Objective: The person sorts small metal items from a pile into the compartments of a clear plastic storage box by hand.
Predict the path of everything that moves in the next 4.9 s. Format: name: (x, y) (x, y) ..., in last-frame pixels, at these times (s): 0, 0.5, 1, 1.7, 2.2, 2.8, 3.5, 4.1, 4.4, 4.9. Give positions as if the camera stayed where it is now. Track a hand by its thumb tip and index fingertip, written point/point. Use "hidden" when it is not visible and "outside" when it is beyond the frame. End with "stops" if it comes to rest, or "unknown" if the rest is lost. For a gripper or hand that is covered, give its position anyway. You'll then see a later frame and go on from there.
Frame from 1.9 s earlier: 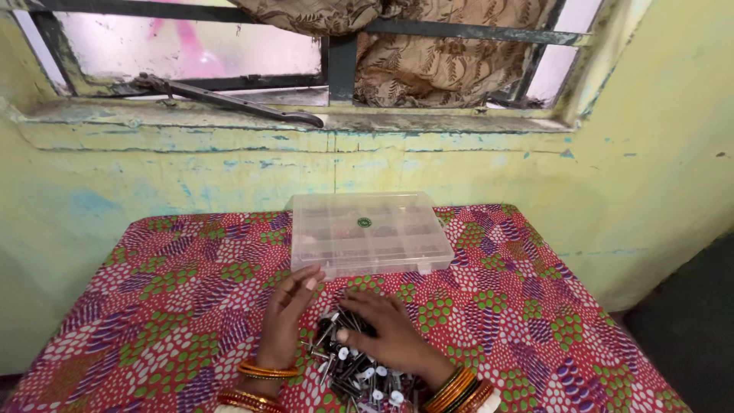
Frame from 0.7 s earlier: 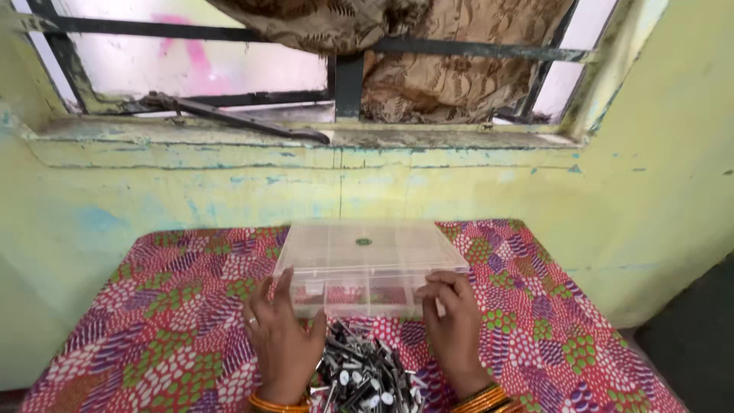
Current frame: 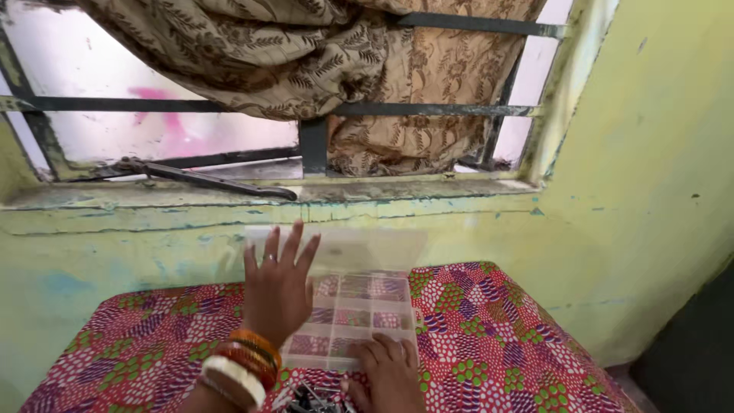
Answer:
clear plastic compartment box with lid: (342, 304) (338, 284) (335, 282) stops
pile of nails and screws: (312, 402) (312, 402) (312, 402) (312, 402) outside outside outside outside outside (309, 410)
left hand: (308, 281)/(313, 235) (305, 210)/(311, 165) (324, 267)/(309, 229) (271, 346)/(255, 342) (322, 377)/(308, 361) (310, 371)/(301, 364) (274, 349)/(308, 341) outside/(319, 361) outside/(321, 370) (314, 381)/(316, 356)
right hand: (346, 379)/(356, 346) (356, 335)/(372, 335) (356, 341)/(361, 334) (361, 332)/(353, 326) (324, 395)/(313, 366) (311, 412)/(306, 366) outside outside/(345, 400) outside/(355, 383) outside/(330, 355)

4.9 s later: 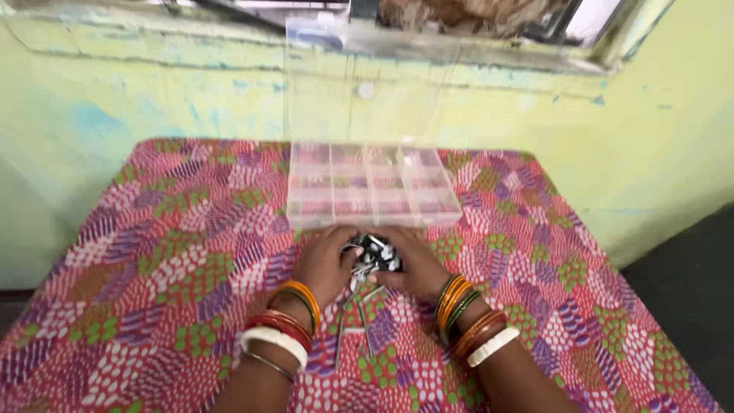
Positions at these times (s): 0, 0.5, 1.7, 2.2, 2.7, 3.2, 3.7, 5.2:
pile of nails and screws: (370, 257) (365, 257) (367, 272) (367, 272) (367, 272) (339, 272) (339, 294) (364, 296)
handful of nails and screws: hidden hidden (375, 243) (336, 235) (301, 232) (283, 237) stops
left hand: (355, 251)/(358, 231) (343, 218)/(348, 216) (354, 211)/(385, 223) (315, 210)/(334, 200) (263, 208)/(298, 201) (255, 216)/(274, 207) (252, 217)/(273, 207) (241, 213)/(274, 207)
right hand: (375, 281)/(370, 231) (377, 273)/(376, 239) (375, 249)/(375, 232) (383, 241)/(380, 234) (373, 267)/(369, 256) (353, 267)/(350, 249) (313, 280)/(311, 257) (315, 290)/(307, 258)

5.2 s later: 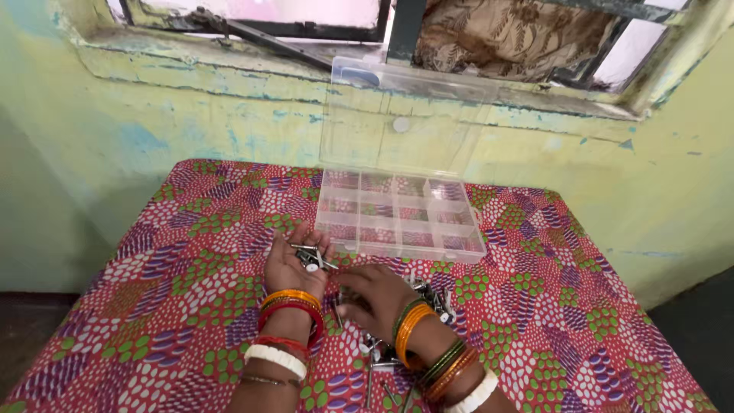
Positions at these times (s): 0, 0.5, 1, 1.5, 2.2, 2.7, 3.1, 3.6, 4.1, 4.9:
handful of nails and screws: (311, 258) (328, 258) (364, 272) (378, 287) (357, 269) (294, 254) (295, 256) (298, 252) (300, 253) (349, 268)
short metal screw: hidden hidden hidden (383, 267) (408, 249) (428, 259) (379, 230) (320, 228) stops
left hand: (273, 230)/(304, 226) (294, 230)/(324, 228) (319, 235)/(370, 234) (338, 236)/(393, 252) (309, 232)/(362, 233) (244, 231)/(279, 219) (251, 234)/(284, 217) (251, 231)/(284, 213) (252, 233)/(285, 213) (300, 237)/(348, 224)
right hand: (343, 313)/(337, 280) (386, 305)/(387, 295) (396, 280)/(390, 262) (386, 279)/(384, 257) (414, 258)/(417, 247) (420, 262)/(421, 255) (374, 239)/(370, 230) (330, 219)/(334, 218) (328, 220)/(326, 219) (373, 267)/(371, 257)

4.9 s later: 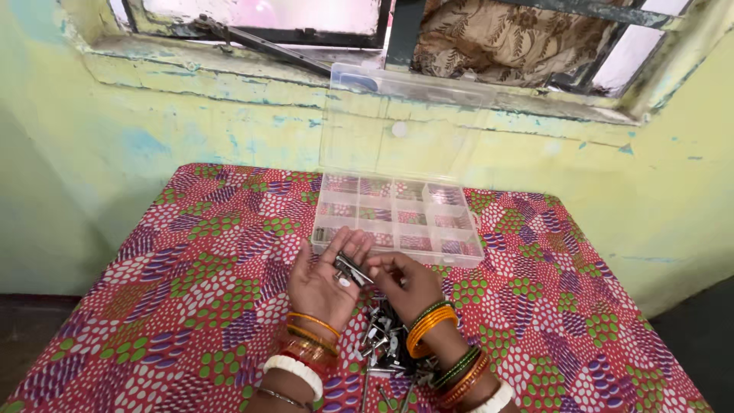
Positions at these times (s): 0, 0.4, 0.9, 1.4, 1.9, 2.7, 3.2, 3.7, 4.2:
long silver nail: (356, 268) (355, 268) (383, 254) (469, 241) (462, 238) (453, 244) stops
left hand: (301, 240)/(349, 228) (302, 240)/(348, 230) (314, 239)/(357, 237) (316, 239)/(358, 235) (314, 239)/(357, 233) (313, 240)/(355, 234) (313, 239)/(355, 234) (311, 238)/(358, 233) (310, 235)/(364, 234)
right hand: (374, 272)/(372, 262) (371, 284)/(369, 269) (395, 257)/(396, 249) (481, 243)/(483, 235) (475, 242)/(471, 233) (452, 244)/(454, 241) (471, 239)/(465, 238) (460, 243)/(460, 235) (382, 271)/(377, 257)

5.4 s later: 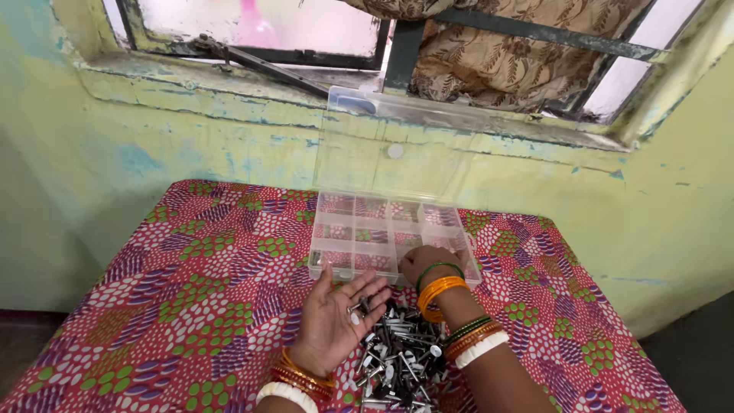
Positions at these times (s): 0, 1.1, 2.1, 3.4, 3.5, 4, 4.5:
small dark screw: hidden (357, 302) (360, 262) stops
left hand: (325, 263)/(376, 275) (314, 261)/(367, 263) (328, 268)/(371, 277) stops
right hand: (404, 262)/(409, 266) (360, 316)/(360, 293) (371, 259)/(369, 254) (370, 247)/(368, 239) (371, 247)/(368, 239) (366, 248)/(373, 236) (396, 251)/(394, 246)

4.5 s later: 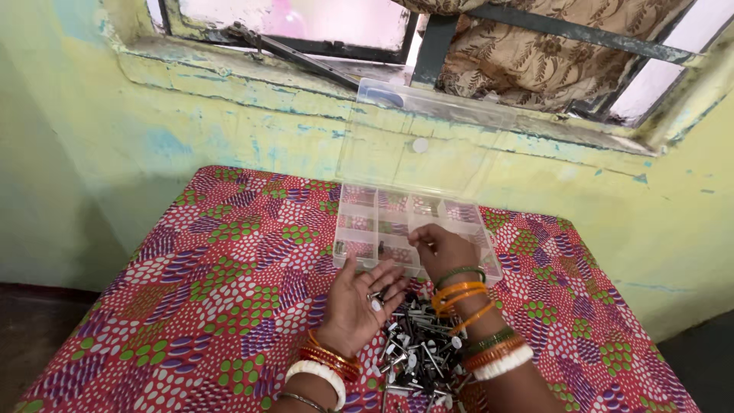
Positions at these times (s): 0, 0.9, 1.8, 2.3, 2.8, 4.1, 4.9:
thin black screw: hidden (385, 287) (450, 255) (445, 262) (449, 251) (443, 247) (441, 251)
left hand: (350, 253)/(393, 263) (333, 247)/(389, 251) (348, 253)/(394, 267) stops
right hand: (418, 242)/(415, 237) (391, 287)/(383, 279) (456, 262)/(454, 252) (451, 266)/(455, 255) (457, 244)/(453, 237) (451, 241)/(449, 233) (449, 243)/(447, 235)

